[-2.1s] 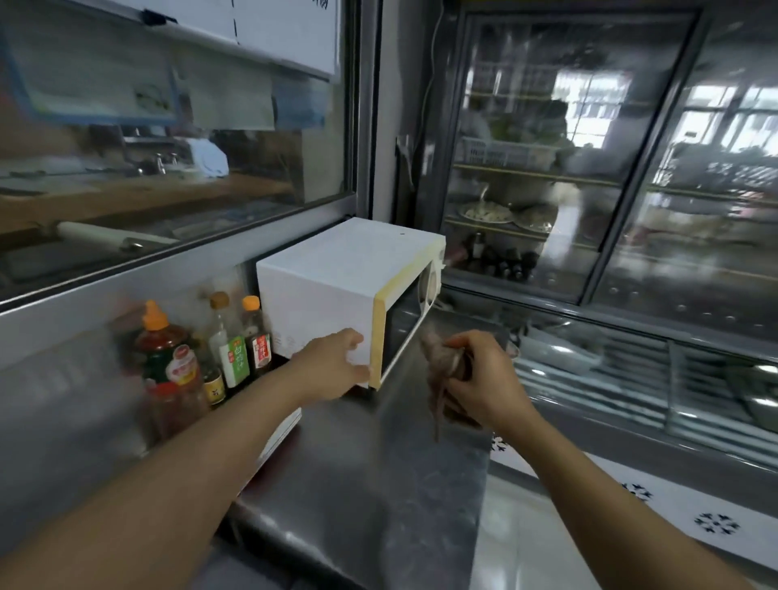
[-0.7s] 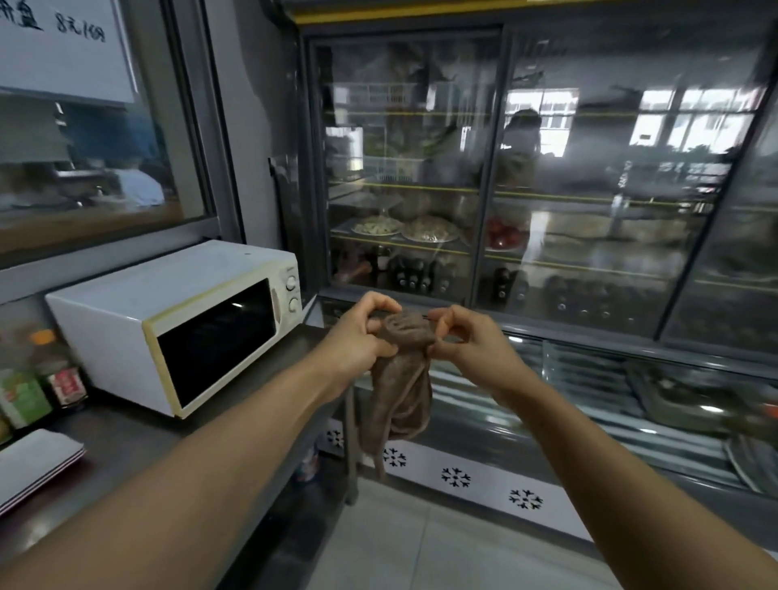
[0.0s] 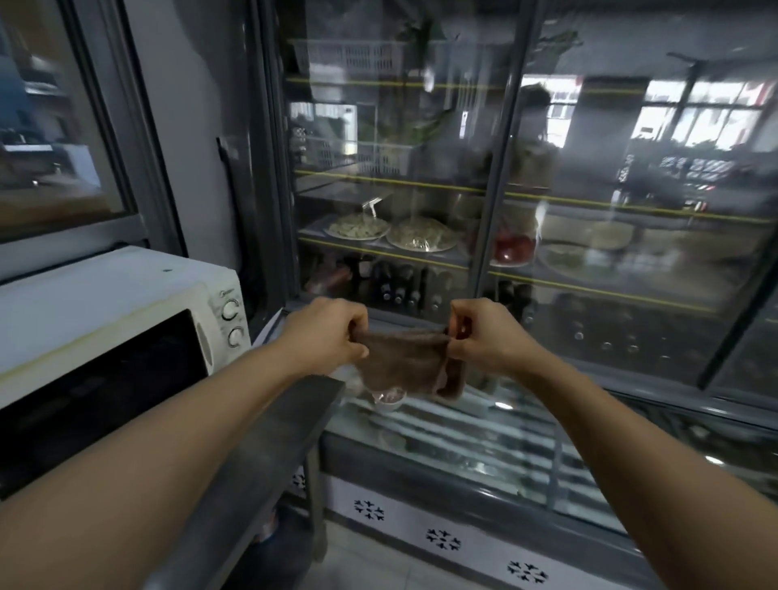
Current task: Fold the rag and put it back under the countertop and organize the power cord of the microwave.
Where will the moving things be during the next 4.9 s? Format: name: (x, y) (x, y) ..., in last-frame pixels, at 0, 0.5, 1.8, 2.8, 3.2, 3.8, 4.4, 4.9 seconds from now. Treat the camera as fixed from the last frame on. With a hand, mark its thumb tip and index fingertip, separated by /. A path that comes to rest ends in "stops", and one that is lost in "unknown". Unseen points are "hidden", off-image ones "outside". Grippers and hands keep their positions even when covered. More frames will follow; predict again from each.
brown rag: (407, 362) (386, 325) (354, 476) (311, 566) (284, 567) (297, 547) stops
left hand: (366, 351)/(360, 340) (353, 288)/(363, 290) (332, 490)/(329, 489) (297, 586)/(286, 589) (273, 587)/(258, 587) outside/(282, 582) (343, 549)/(315, 532) (362, 466)/(336, 450)
right hand: (452, 346)/(457, 340) (407, 280)/(404, 282) (362, 459)/(359, 452) (319, 545)/(309, 532) (295, 549)/(285, 531) (324, 555)/(305, 541) (363, 510)/(338, 499) (389, 433)/(366, 423)

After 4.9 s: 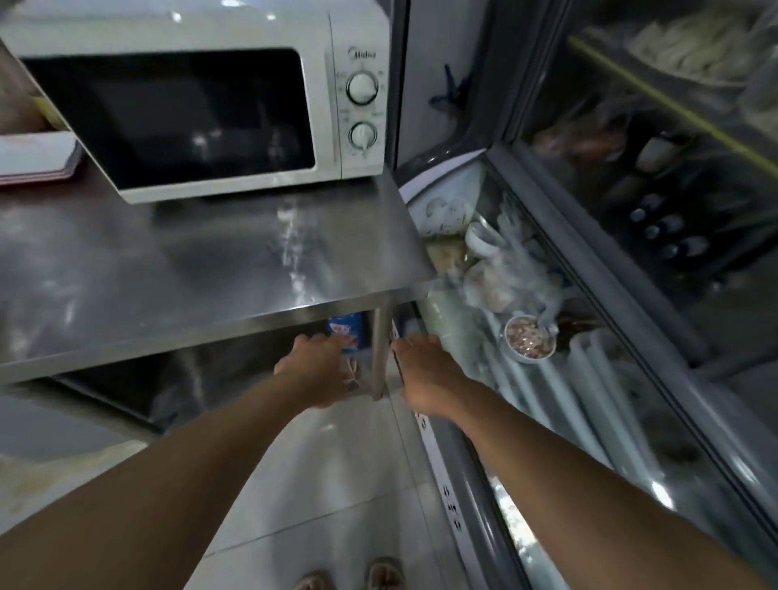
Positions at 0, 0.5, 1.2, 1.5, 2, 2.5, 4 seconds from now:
left hand: (343, 379)/(343, 337) (357, 254)/(358, 192) (322, 64)/outside (299, 3)/outside outside outside outside
right hand: (405, 379)/(396, 342) (456, 271)/(440, 215) (439, 92)/(438, 23) (402, 28)/outside (397, 1)/outside (391, 16)/outside outside/(405, 1)

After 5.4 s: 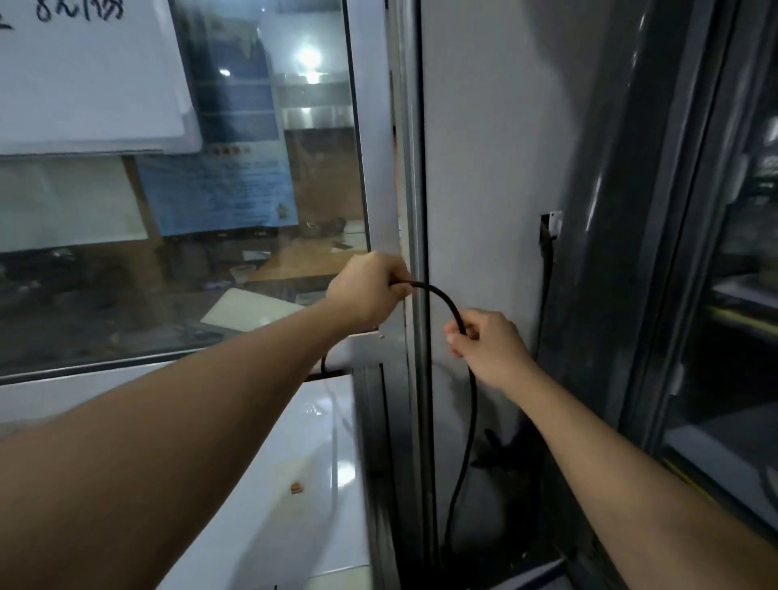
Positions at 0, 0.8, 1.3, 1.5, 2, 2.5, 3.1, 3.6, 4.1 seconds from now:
black microwave power cord: (452, 307) (494, 202) (493, 133) (507, 109) (512, 121) (501, 153) (453, 247) (462, 317) (388, 325)
left hand: (407, 281)/(406, 288) (381, 248)/(395, 244) (475, 322)/(478, 297) (525, 348)/(525, 327) (412, 288)/(382, 269) (403, 271)/(406, 266) (378, 314)/(382, 315) (371, 321)/(373, 324) (349, 333)/(354, 341)
right hand: (449, 329)/(444, 337) (559, 241)/(546, 259) (577, 141)/(562, 160) (562, 126)/(547, 144) (567, 132)/(553, 148) (564, 170)/(550, 173) (479, 235)/(474, 248) (385, 337)/(394, 304) (400, 335)/(399, 347)

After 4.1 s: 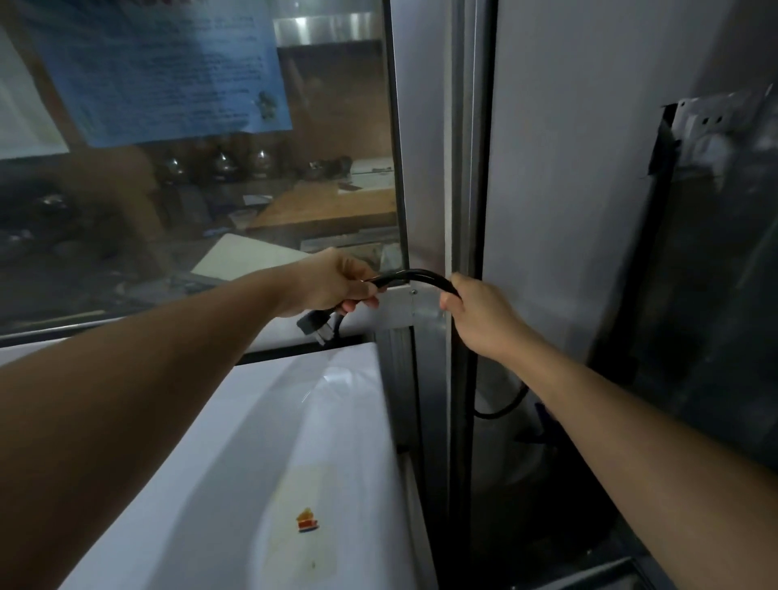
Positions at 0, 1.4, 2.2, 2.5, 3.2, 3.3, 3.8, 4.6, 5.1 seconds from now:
black microwave power cord: (425, 277) (395, 309) (393, 335) (391, 327) (396, 337) (398, 338) (390, 335) stops
left hand: (372, 289)/(379, 300) (335, 319)/(342, 305) (330, 323)/(333, 308) (318, 319)/(323, 306) (316, 329)/(319, 315) (316, 329)/(317, 314) (312, 328)/(316, 313) (307, 343)/(313, 324) (296, 345)/(303, 334)
right hand: (440, 290)/(439, 306) (415, 328)/(422, 342) (414, 378)/(420, 398) (396, 373)/(391, 383) (403, 389)/(406, 385) (412, 377)/(418, 366) (397, 362)/(398, 356) (392, 369)/(414, 338) (398, 364)/(414, 334)

